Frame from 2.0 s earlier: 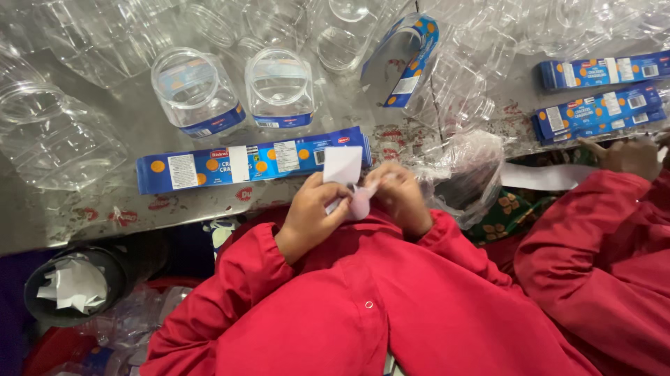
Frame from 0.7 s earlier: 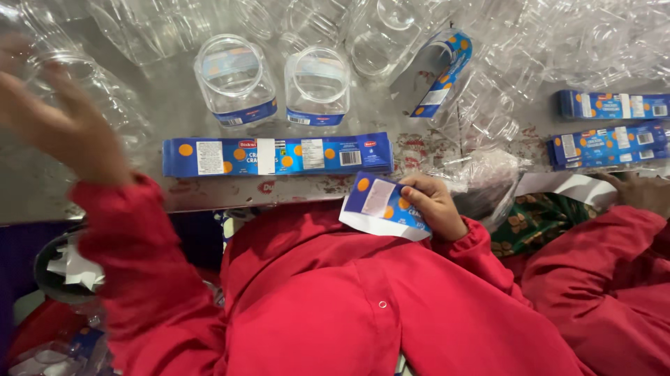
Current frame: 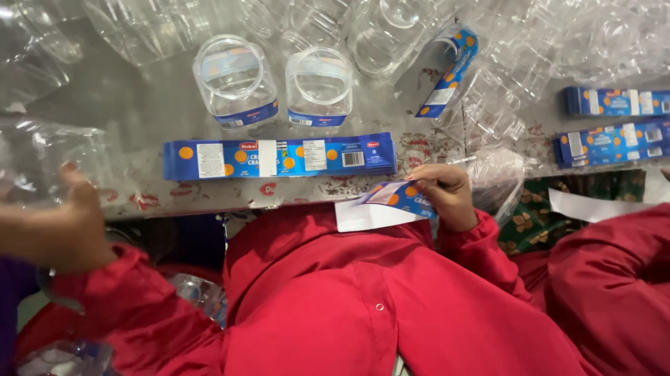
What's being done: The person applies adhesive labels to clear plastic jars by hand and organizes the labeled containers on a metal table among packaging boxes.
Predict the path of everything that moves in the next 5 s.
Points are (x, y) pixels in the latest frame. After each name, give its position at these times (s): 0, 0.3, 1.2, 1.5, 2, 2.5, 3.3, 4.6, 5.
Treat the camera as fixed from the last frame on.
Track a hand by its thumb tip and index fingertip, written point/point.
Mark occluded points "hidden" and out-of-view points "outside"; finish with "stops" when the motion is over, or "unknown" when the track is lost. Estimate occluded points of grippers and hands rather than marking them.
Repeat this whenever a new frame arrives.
clear plastic jar: (58, 165) (297, 200) (357, 227) (365, 216) (381, 151) (382, 173) (358, 152) (260, 115) (260, 115)
blue cracker label: (393, 202) (416, 206) (373, 229) (366, 208) (375, 137) (391, 158) (381, 146) (269, 149) (269, 149)
left hand: (70, 189)/(13, 189) (265, 194)/(258, 155) (327, 242)/(351, 178) (329, 211)/(326, 190) (344, 180)/(337, 172) (362, 196)/(352, 192) (352, 197)/(340, 193) (386, 225)/(385, 197) (366, 203)/(361, 198)
right hand: (417, 184)/(413, 181) (430, 184)/(424, 186) (389, 215)/(401, 214) (390, 228)/(374, 181) (403, 205)/(434, 172) (399, 198)/(400, 181) (379, 202)/(360, 200) (366, 214)/(391, 170) (403, 204)/(410, 178)

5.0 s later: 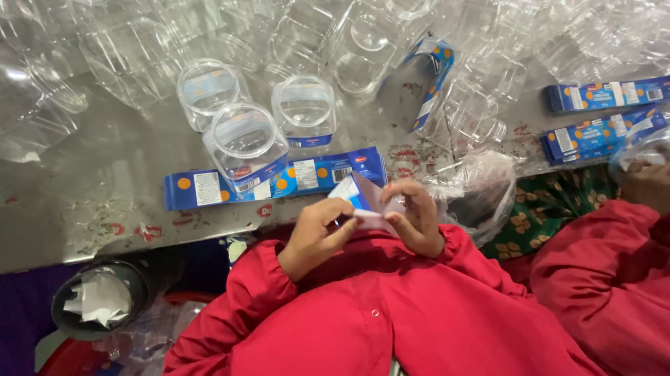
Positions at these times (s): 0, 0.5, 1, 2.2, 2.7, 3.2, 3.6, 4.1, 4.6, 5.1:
blue cracker label: (358, 202) (355, 209) (361, 211) (359, 204) (242, 167) (348, 196) (335, 187) (353, 189) (365, 211) (370, 215)
left hand: (355, 219)/(350, 215) (350, 216)/(354, 207) (342, 208)/(342, 203) (336, 194)/(340, 187) (201, 173)/(157, 135) (353, 214)/(354, 206) (345, 209)/(347, 202) (354, 210)/(356, 203) (357, 215)/(361, 206) (362, 217)/(367, 207)
right hand: (390, 216)/(393, 191) (362, 215)/(358, 201) (432, 161)/(424, 160) (429, 153)/(422, 159) (352, 237)/(347, 230) (364, 229)/(363, 227) (370, 207)/(359, 196) (428, 180)/(425, 182) (460, 201)/(463, 193) (472, 199)/(466, 193)

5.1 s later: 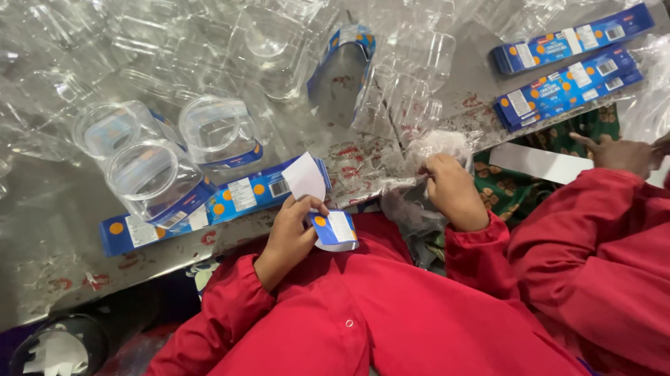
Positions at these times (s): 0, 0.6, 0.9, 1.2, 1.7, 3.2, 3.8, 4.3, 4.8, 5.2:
clear plastic jar: (267, 50) (267, 50) (267, 50) (267, 50) (267, 50) (318, 261) (329, 265) (338, 230) (330, 173) (336, 196)
blue cracker label: (328, 221) (327, 224) (329, 230) (355, 204) (386, 200) (332, 259) (341, 266) (325, 202) (321, 159) (329, 182)
left hand: (320, 225)/(322, 214) (315, 222)/(318, 212) (325, 227)/(327, 216) (317, 189)/(323, 169) (309, 88)/(303, 82) (279, 222)/(303, 204) (304, 279)/(314, 211) (286, 223)/(288, 216) (284, 218)/(281, 216) (310, 225)/(302, 218)
right hand: (433, 179)/(426, 173) (438, 181)/(432, 166) (375, 214)/(364, 200) (374, 210)/(370, 207) (405, 186)/(397, 186) (340, 243)/(354, 242) (356, 246)/(372, 239) (371, 228)/(358, 181) (525, 89)/(511, 85) (354, 205)/(345, 198)

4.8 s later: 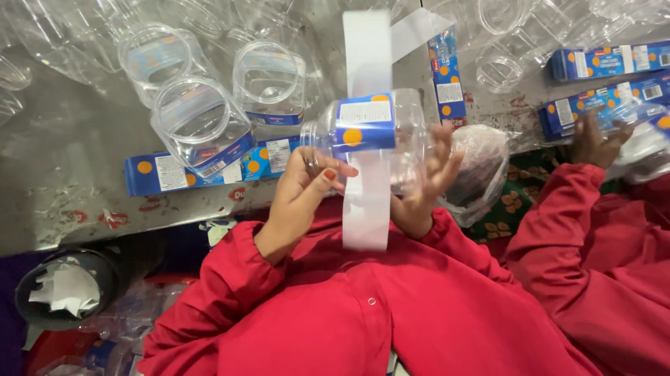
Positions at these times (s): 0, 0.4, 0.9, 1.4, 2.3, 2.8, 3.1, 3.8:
clear plastic jar with blue label: (162, 60) (162, 60) (162, 60) (162, 60) (144, 34) (208, 73) (212, 78) (190, 120)
clear plastic jar with blue label: (270, 84) (270, 84) (270, 84) (270, 84) (270, 84) (302, 79) (301, 81) (274, 82)
clear plastic jar: (203, 127) (203, 127) (203, 127) (203, 127) (203, 127) (228, 163) (236, 171) (245, 205)
clear plastic jar: (368, 141) (378, 162) (352, 170) (291, 139) (299, 148) (297, 151) (302, 155) (308, 163)
blue cracker label: (365, 123) (381, 144) (389, 177) hidden hidden hidden hidden hidden
blue cracker label: hidden hidden hidden (357, 201) (341, 186) (348, 188) stops
left hand: (330, 171)/(325, 169) (349, 185)/(342, 177) (359, 204)/(348, 190) (275, 136)/(260, 94) (157, 92)/(208, 17) (230, 122)/(298, 76) (250, 128)/(318, 90) (255, 159)/(328, 146)
right hand: (583, 96)/(569, 90) (403, 172)/(398, 162) (405, 162)/(396, 148) (370, 184)/(356, 179) (354, 181)/(329, 176) (348, 175)/(332, 164) (350, 167)/(336, 153) (353, 198)/(345, 189)

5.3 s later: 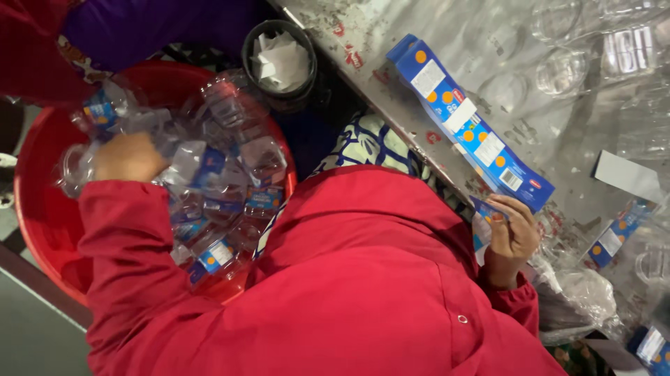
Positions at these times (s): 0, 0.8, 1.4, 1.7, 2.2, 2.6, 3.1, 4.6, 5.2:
blue cracker label: (486, 225) (533, 241) (514, 209) (510, 224) (489, 215) (513, 223) (518, 83) (500, 186) (493, 222)
left hand: (175, 166)/(156, 145) (533, 227)/(540, 220) (496, 214)/(503, 213) (501, 213)/(505, 212) (485, 218)/(493, 216) (497, 190)/(518, 180) (526, 80)/(547, 52) (485, 185)/(500, 180) (503, 212)/(512, 203)
right hand: (495, 211)/(494, 202) (535, 250)/(567, 242) (505, 224)/(518, 220) (523, 229)/(520, 222) (495, 220)/(499, 217) (587, 256)/(584, 233) (517, 226)/(511, 221) (579, 304)/(591, 306) (514, 245)/(508, 238)

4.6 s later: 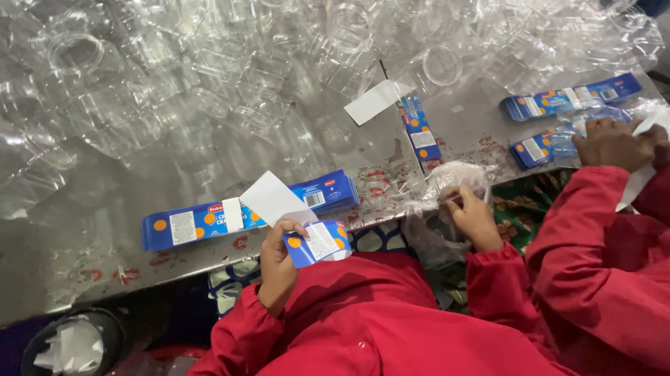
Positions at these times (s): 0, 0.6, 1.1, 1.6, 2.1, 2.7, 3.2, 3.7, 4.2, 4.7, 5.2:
clear plastic jar: (262, 92) (262, 92) (262, 92) (334, 254) (335, 266) (348, 265) (341, 202) (350, 228) (235, 182) (217, 174) (207, 159)
blue cracker label: (309, 235) (336, 253) (380, 241) (424, 247) (355, 288) (365, 263) (349, 192) (380, 224) hidden hidden hidden
blue cracker label with white back: (419, 128) (419, 128) (419, 128) (419, 128) (419, 128) (419, 128) (419, 128) (419, 128) (435, 135) (434, 134) (376, 176)
left hand: (304, 244)/(302, 235) (328, 245)/(323, 235) (274, 125)/(280, 111) (327, 245)/(316, 208) (339, 276)/(337, 229) (328, 270)/(325, 248) (329, 240)/(324, 236) (358, 257)/(352, 250) (260, 218)/(268, 199) (237, 199)/(235, 171) (345, 245)/(349, 228)
right hand: (447, 200)/(452, 191) (363, 244)/(358, 242) (403, 228)/(400, 226) (413, 223)/(409, 229) (369, 283)/(392, 261) (388, 268)/(371, 230) (369, 248)/(378, 236) (385, 230)/(384, 206) (443, 162)/(464, 143) (444, 152)/(452, 139) (377, 220)/(373, 216)

